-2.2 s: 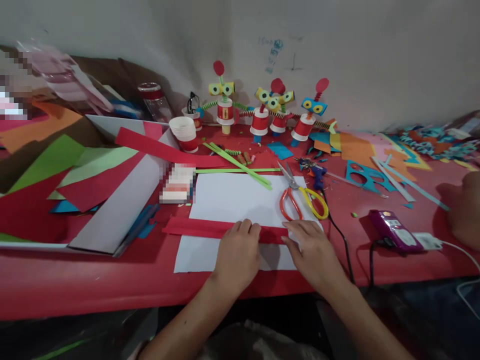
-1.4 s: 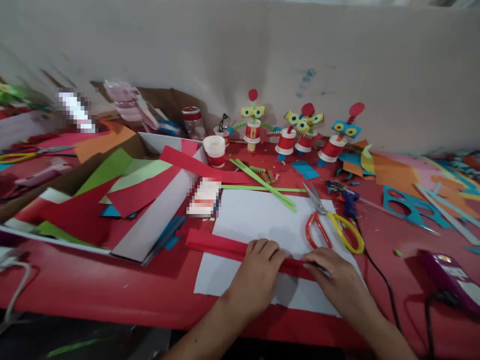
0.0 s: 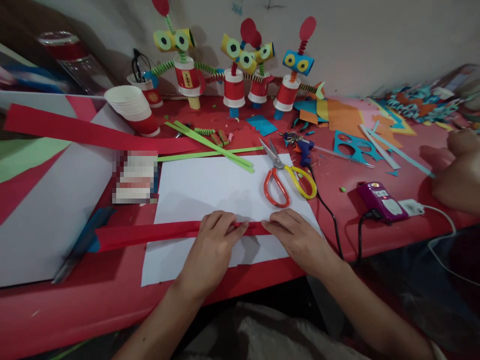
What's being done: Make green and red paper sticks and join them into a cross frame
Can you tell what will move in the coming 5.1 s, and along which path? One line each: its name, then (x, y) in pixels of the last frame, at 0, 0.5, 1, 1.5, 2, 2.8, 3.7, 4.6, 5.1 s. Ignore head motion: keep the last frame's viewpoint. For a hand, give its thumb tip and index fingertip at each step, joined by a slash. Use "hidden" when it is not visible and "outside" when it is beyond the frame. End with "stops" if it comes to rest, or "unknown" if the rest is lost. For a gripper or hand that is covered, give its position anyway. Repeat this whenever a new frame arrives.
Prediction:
narrow folded red paper stick: (193, 230) (196, 228) (195, 227) (191, 227) (185, 227) (206, 229) (199, 230) (176, 244) (175, 245)
left hand: (233, 232)/(249, 225) (221, 230)/(232, 228) (177, 223)/(194, 220) (158, 227)/(175, 218) (118, 226)/(140, 218) (177, 244)/(172, 217) (231, 258)/(228, 228) (215, 238)/(229, 231) (220, 245)/(232, 245)
right hand: (276, 232)/(262, 225) (240, 256)/(235, 226) (239, 258)/(236, 226) (239, 256)/(235, 224) (239, 258)/(235, 225) (238, 258)/(237, 226) (276, 249)/(272, 224) (255, 226)/(254, 230) (266, 241)/(250, 239)

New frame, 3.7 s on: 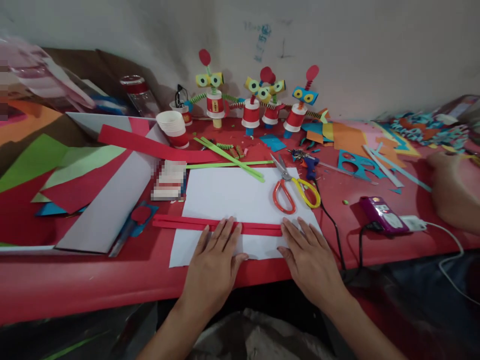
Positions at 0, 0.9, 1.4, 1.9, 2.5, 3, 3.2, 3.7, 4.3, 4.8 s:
narrow folded red paper stick: (217, 225) (199, 235) (200, 234) (200, 236) (231, 177) (236, 174) (238, 173) (227, 205) (237, 184) (242, 178)
left hand: (242, 251)/(241, 226) (231, 232)/(242, 228) (234, 238)/(244, 240) (238, 239)/(246, 238) (231, 180)/(232, 187) (237, 176)/(238, 184) (240, 177)/(238, 188) (251, 176)/(248, 185) (245, 188)/(250, 186) (229, 195)/(234, 198)
right hand: (281, 248)/(279, 227) (264, 227)/(263, 230) (273, 239)/(259, 237) (266, 238)/(264, 238) (237, 166)/(245, 161) (236, 167)/(237, 174) (242, 162)/(244, 174) (253, 158)/(252, 169) (249, 162)/(248, 173) (256, 156)/(257, 164)

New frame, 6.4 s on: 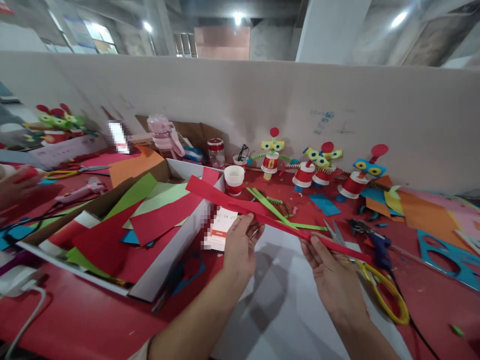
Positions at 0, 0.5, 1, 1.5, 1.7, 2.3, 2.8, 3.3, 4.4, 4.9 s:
narrow folded red paper stick: (289, 228) (293, 239) (299, 243) (306, 243) (307, 240) (306, 248) (300, 246) (302, 230) (323, 230) (284, 257)
left hand: (252, 214)/(250, 216) (286, 233)/(281, 231) (289, 235)/(286, 232) (284, 231)/(281, 231) (271, 224)/(266, 224) (296, 238)/(288, 248) (295, 240)/(296, 258) (273, 220)/(277, 236) (250, 216)/(252, 226) (280, 255)/(281, 263)
right hand: (314, 238)/(317, 238) (306, 241)/(307, 239) (309, 241)/(311, 237) (309, 241)/(312, 239) (312, 238)/(316, 237) (304, 243)/(308, 237) (301, 245)/(299, 249) (327, 234)/(333, 236) (351, 234)/(356, 239) (293, 252)/(292, 265)

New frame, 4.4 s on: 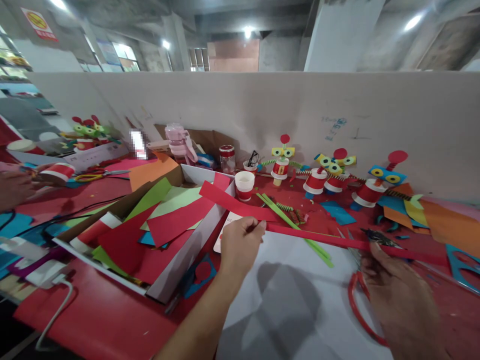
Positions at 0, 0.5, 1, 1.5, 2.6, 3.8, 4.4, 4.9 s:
narrow folded red paper stick: (337, 241) (296, 267) (288, 263) (296, 264) (249, 290) (256, 292) (255, 291) (250, 301)
wide red paper strip: (237, 207) (237, 207) (237, 207) (237, 207) (234, 206) (287, 198) (298, 209) (298, 209)
left hand: (261, 224)/(263, 233) (292, 265)/(293, 273) (287, 259)/(281, 275) (297, 262)/(291, 279) (284, 276)/(286, 277) (284, 285)/(288, 280) (281, 278)/(290, 271) (286, 279)/(290, 279)
right hand: (368, 247)/(374, 252) (305, 262)/(305, 277) (349, 242)/(347, 249) (317, 251)/(316, 261) (257, 222)/(257, 213) (294, 192)/(296, 193) (274, 228)/(274, 228) (395, 262)/(384, 255)

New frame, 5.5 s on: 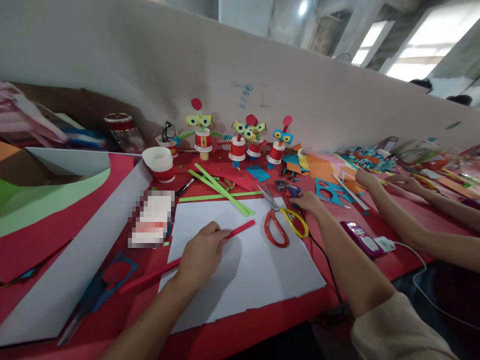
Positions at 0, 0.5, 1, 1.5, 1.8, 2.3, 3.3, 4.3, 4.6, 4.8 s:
narrow folded red paper stick: (181, 262) (180, 266) (175, 259) (175, 262) (174, 265) (174, 266) (174, 250) (157, 251) (161, 222) (161, 207)
blue hot glue gun: (293, 191) (297, 196) (272, 233) (265, 235) (265, 232) (272, 222) (291, 194) stops
left hand: (222, 236)/(231, 232) (219, 235)/(224, 238) (218, 234)/(226, 232) (218, 233)/(226, 235) (217, 233)/(226, 236) (220, 234)/(226, 237) (207, 228)/(215, 225) (197, 227)/(207, 220) (208, 222)/(220, 223) (196, 215)/(208, 217)
right hand: (288, 197)/(292, 198) (284, 211)/(286, 204) (265, 241)/(265, 246) (258, 246)/(258, 245) (259, 244)/(258, 238) (269, 234)/(270, 224) (288, 188)/(289, 185) (268, 187)/(264, 189) (224, 221)/(218, 225) (226, 222)/(222, 229)

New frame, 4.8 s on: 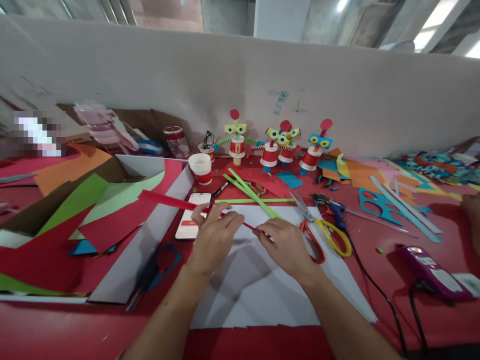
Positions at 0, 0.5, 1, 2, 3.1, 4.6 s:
narrow folded red paper stick: (203, 209) (206, 203) (241, 201) (254, 252) (250, 257) (257, 238)
left hand: (232, 220)/(242, 223) (226, 217)/(239, 222) (253, 221)/(249, 224) (270, 240)/(267, 243) (268, 243)/(261, 247) (256, 244)/(259, 239)
right hand: (258, 230)/(254, 237) (260, 231)/(259, 225) (252, 235)/(252, 243) (270, 213)/(281, 229) (265, 217)/(267, 229) (283, 212)/(284, 225)

